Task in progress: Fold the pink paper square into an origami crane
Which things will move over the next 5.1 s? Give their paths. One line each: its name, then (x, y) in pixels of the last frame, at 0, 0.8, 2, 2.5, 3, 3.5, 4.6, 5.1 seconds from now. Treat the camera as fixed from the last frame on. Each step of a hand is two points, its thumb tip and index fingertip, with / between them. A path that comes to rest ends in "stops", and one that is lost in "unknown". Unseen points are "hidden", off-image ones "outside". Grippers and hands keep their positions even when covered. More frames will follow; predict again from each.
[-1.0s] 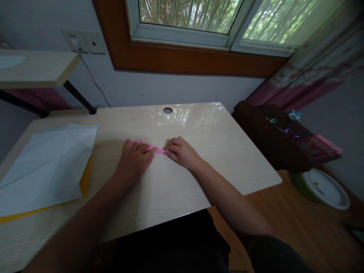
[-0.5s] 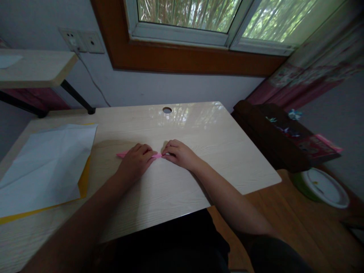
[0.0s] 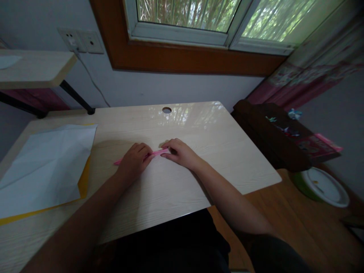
left hand: (153, 156)/(152, 157) (153, 156)/(158, 151) (152, 157)/(155, 157) (153, 157)/(152, 157) (154, 157)/(153, 157) (154, 157)/(154, 158) (157, 161)/(156, 161) (157, 161)/(156, 161)
right hand: (162, 156)/(161, 149) (164, 152)/(161, 150) (166, 159)/(163, 161) (165, 159)/(163, 160) (167, 161)/(165, 162) stops

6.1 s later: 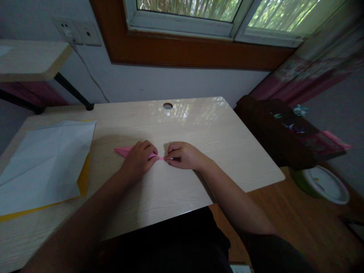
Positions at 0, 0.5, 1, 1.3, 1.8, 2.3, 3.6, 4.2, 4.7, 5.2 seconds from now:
pink folded origami paper: (152, 155) (152, 156) (150, 155) (149, 154) (144, 152) (147, 137) (148, 137) (145, 139) (146, 143) (143, 142)
left hand: (158, 158)/(157, 155) (158, 157)/(157, 157) (151, 154)/(152, 151) (147, 149)/(148, 143) (141, 146)/(138, 136) (146, 149)/(152, 143) (148, 152)/(147, 136) (137, 144)/(135, 131) (141, 146)/(141, 135) (133, 139)/(128, 130)
right hand: (168, 160)/(165, 162) (166, 162)/(162, 161) (166, 164)/(164, 162) (165, 163)/(166, 163) (165, 163)/(167, 163) (166, 154)/(167, 154) (166, 154)/(168, 155) (165, 159)/(166, 160) (165, 163)/(165, 164) (164, 163)/(166, 165)

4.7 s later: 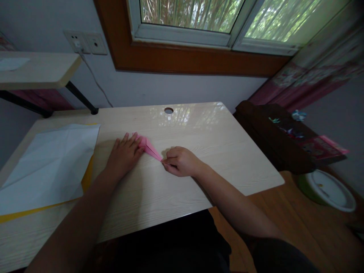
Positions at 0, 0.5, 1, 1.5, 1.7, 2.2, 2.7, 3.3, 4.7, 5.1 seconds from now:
pink folded origami paper: (148, 146) (145, 145) (148, 147) (149, 148) (150, 149) (154, 152) (156, 154) (158, 148) (142, 139) (137, 137)
left hand: (143, 149)/(143, 138) (134, 142)/(130, 133) (145, 151)/(150, 144) (147, 155)/(151, 146) (148, 154)/(151, 147) (152, 156)/(155, 150) (153, 157)/(157, 152) (149, 152)/(155, 146) (152, 147)/(153, 150) (147, 143)/(148, 146)
right hand: (166, 166)/(166, 167) (165, 166)/(167, 167) (166, 166)/(161, 165) (166, 159)/(161, 158) (165, 160)/(161, 159) (165, 157)/(163, 154) (166, 156)/(165, 155) (166, 152)/(165, 153) (156, 161)/(157, 166) (157, 161)/(160, 166)

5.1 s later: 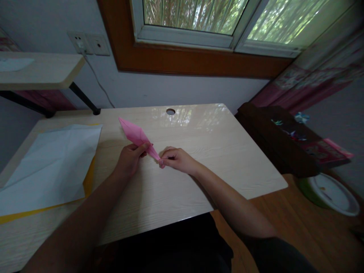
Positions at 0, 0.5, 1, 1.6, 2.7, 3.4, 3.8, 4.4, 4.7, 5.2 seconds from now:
pink folded origami paper: (139, 138) (140, 138) (163, 146) (163, 156) (162, 155) (163, 152) stops
left hand: (149, 144)/(150, 147) (150, 145)/(148, 149) (161, 157)/(157, 163) (153, 157)/(155, 156) (153, 160)/(157, 157) (155, 160)/(157, 151) stops
right hand: (159, 163)/(161, 167) (160, 161)/(160, 166) (172, 146)/(171, 145) (171, 152)/(168, 152) (168, 155)/(167, 154) (169, 154)/(169, 154) (169, 154)/(168, 153) (165, 153)/(168, 152) stops

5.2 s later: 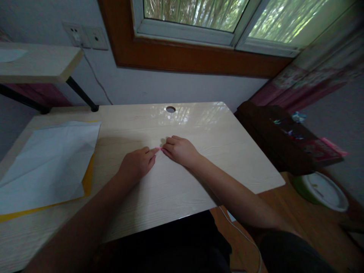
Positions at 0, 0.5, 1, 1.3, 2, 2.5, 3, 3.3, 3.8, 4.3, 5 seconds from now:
right hand: (163, 150)/(166, 150) (162, 149)/(164, 150) (161, 150)/(162, 150) (161, 150)/(163, 150) (161, 151)/(163, 151) (161, 152)/(163, 152) (163, 152)/(164, 153) (163, 155)/(163, 153) (163, 154)/(163, 154) (163, 154)/(164, 154) (161, 155)/(159, 154)

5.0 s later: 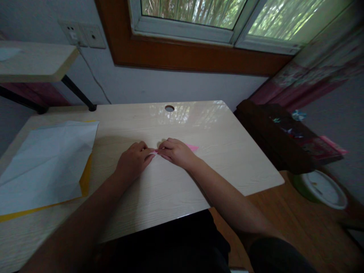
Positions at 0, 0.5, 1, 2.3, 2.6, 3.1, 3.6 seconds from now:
pink folded origami paper: (164, 151) (164, 151) (162, 150) (163, 151) (170, 147) (168, 142) (167, 141)
right hand: (159, 155)/(157, 153) (164, 153)/(163, 150) (163, 153)/(161, 151) (165, 147)/(163, 148) (177, 136)/(174, 136) (178, 135)/(174, 135) (181, 132)/(179, 128)

